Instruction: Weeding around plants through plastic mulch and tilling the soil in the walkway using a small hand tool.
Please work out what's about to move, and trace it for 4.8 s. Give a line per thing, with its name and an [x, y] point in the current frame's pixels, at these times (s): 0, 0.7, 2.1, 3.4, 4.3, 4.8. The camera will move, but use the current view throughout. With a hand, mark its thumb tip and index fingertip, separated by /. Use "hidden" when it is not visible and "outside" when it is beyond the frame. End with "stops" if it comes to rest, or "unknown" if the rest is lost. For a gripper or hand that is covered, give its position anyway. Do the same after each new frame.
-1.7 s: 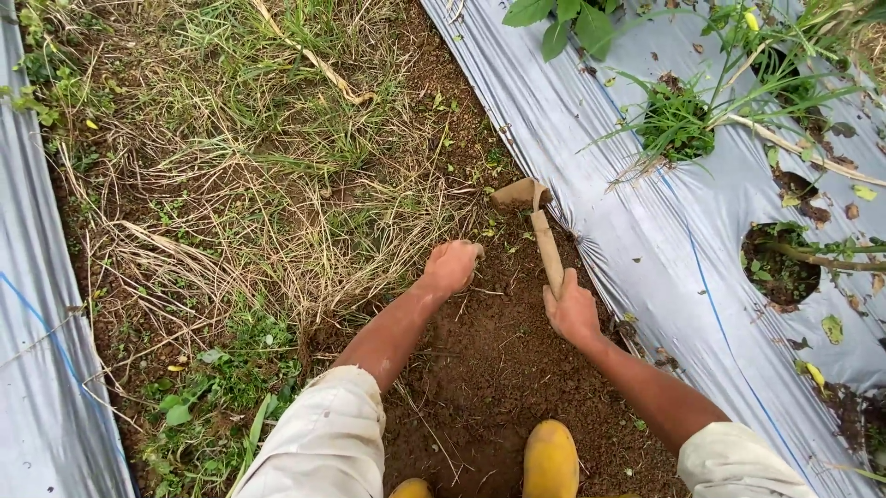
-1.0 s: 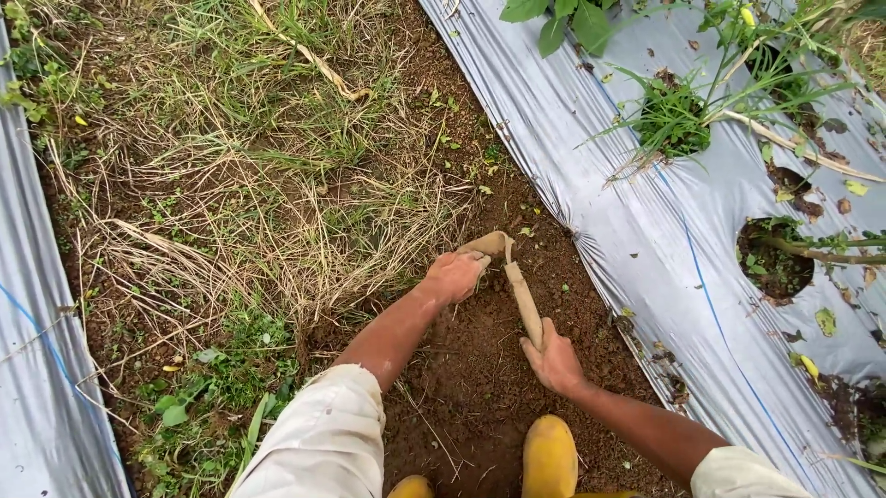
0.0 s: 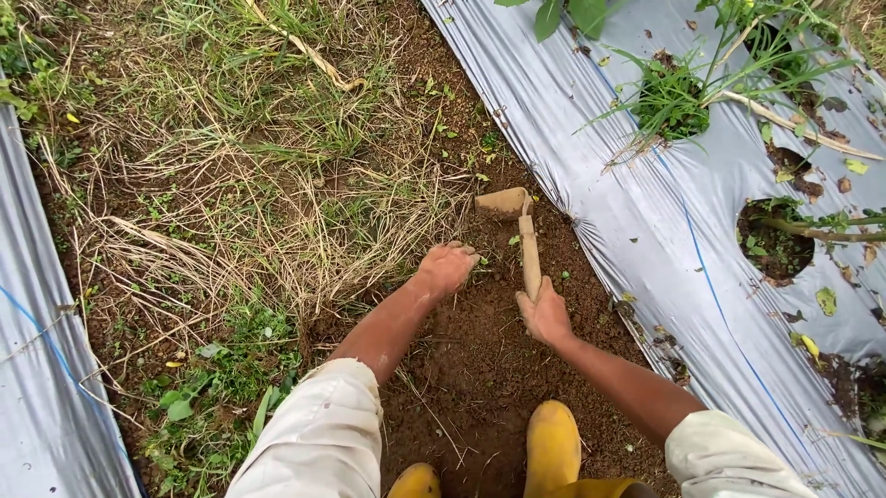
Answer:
small hand hoe with wooden handle: [527, 235] [517, 295] [530, 224] [509, 258] [476, 301] [512, 229]
left hand: [459, 266]/[476, 260] [470, 292]/[489, 280] [425, 279]/[431, 269] [407, 287]/[414, 283] [400, 292]/[397, 291] [389, 292]/[380, 294]
right hand: [517, 294]/[531, 293] [509, 355]/[517, 356] [512, 286]/[522, 287] [505, 317]/[516, 315] [480, 361]/[496, 350] [493, 293]/[505, 290]

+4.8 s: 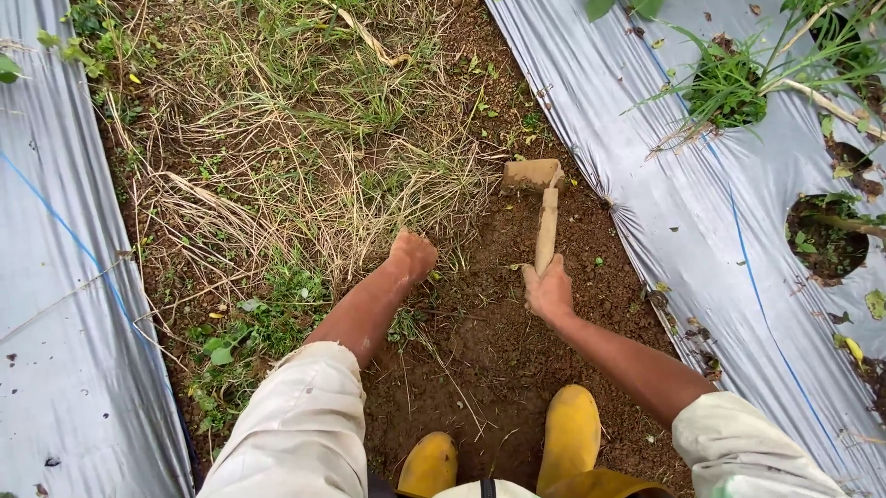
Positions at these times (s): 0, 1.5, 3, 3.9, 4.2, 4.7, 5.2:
small hand hoe with wooden handle: [550, 209] [507, 262] [558, 154] [529, 200] [527, 211] [513, 258] [533, 233]
left hand: [421, 265]/[413, 267] [443, 256]/[478, 242] [442, 216]/[448, 206] [432, 217]/[442, 210] [430, 218]/[456, 194] [429, 221]/[435, 215] [434, 263]/[451, 241]
right hand: [526, 272]/[538, 270] [501, 325]/[510, 321] [544, 215]/[561, 216] [516, 259]/[527, 260] [513, 269]/[523, 269] [511, 319]/[521, 317] [522, 293]/[531, 293]

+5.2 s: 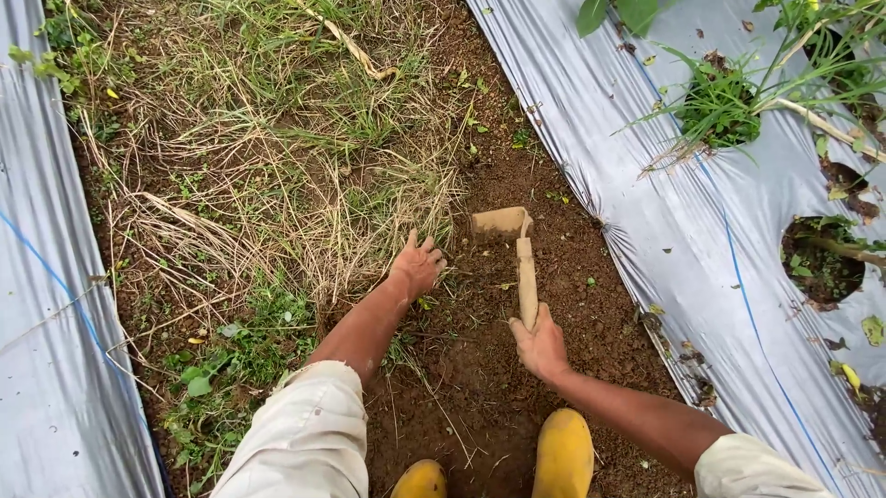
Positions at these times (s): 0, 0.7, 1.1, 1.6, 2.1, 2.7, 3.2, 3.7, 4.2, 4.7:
small hand hoe with wooden handle: [526, 256] [522, 239] [523, 245] [490, 286] [530, 188] [491, 234] [510, 224] [473, 247] [519, 205] [475, 234]
left hand: [424, 286]/[442, 263] [408, 280]/[422, 268] [402, 277]/[411, 268] [399, 282]/[404, 269] [400, 283]/[403, 270] [403, 282]/[402, 269] [405, 284]/[403, 269] [400, 257]/[415, 243] [407, 264]/[411, 258] [406, 274]/[414, 257]
right hand: [514, 319]/[524, 318] [513, 299]/[525, 297] [506, 306]/[521, 304] [489, 345]/[510, 332] [495, 253]/[508, 257] [484, 295]/[496, 291] [489, 282]/[497, 285] [463, 308]/[469, 307] [483, 265]/[492, 267] [467, 282]/[478, 282]

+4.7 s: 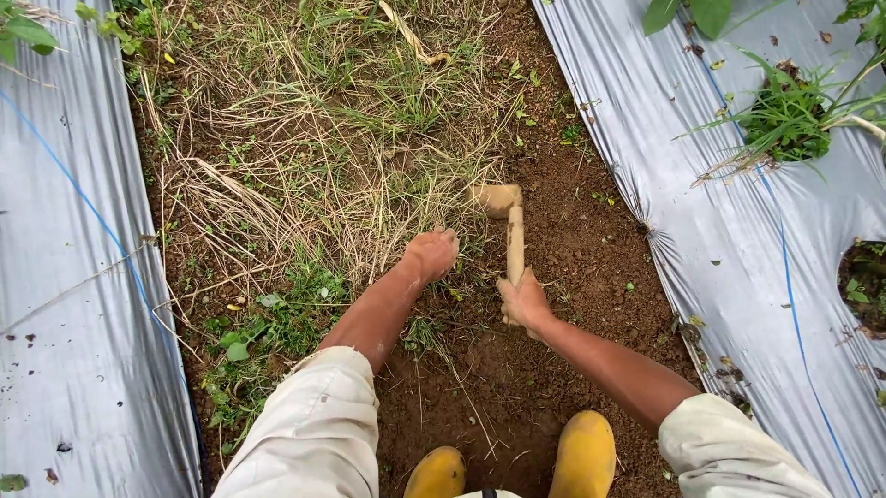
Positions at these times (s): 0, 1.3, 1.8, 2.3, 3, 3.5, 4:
small hand hoe with wooden handle: [515, 225] [510, 222] [502, 275] [492, 321] [555, 255] [570, 243] [554, 255]
left hand: [442, 259]/[450, 244] [439, 268]/[438, 268] [437, 281]/[435, 278] [444, 296]/[467, 289] [441, 310]/[466, 296] [446, 321]/[466, 294] [443, 311]/[465, 294]
right hand: [504, 273]/[513, 274] [505, 280]/[515, 279] [506, 340]/[514, 333] [498, 393]/[509, 386] [545, 313]/[555, 313] [551, 308]/[563, 308] [546, 315]/[559, 312]

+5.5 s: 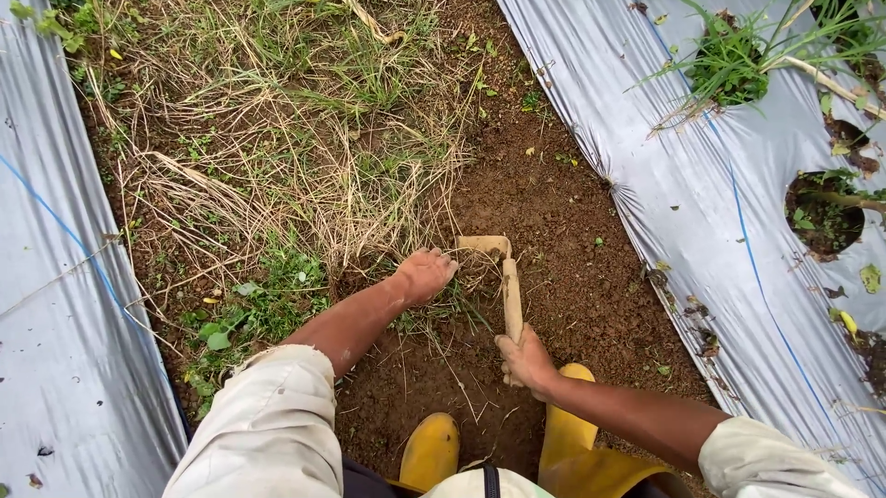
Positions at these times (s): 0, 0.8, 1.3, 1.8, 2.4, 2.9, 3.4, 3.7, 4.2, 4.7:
small hand hoe with wooden handle: [509, 277] [564, 272] [522, 303] [420, 288] [479, 247] [468, 210] [472, 215] [460, 236] [464, 220] [467, 266]
left hand: [424, 280]/[448, 270] [434, 278]/[462, 270] [429, 287]/[449, 276] [360, 299]/[349, 288] [360, 300]/[364, 292] [363, 317]/[376, 294] [367, 302]/[375, 295] [370, 305]/[373, 298] stops
right hand: [501, 341]/[511, 332] [541, 328]/[553, 335] [509, 368]/[529, 362] [456, 358]/[461, 345] [493, 304]/[499, 303] [473, 263]/[479, 263] [477, 276]/[485, 274] [474, 291]/[484, 282] [476, 279]/[486, 269] [487, 327]/[493, 315]

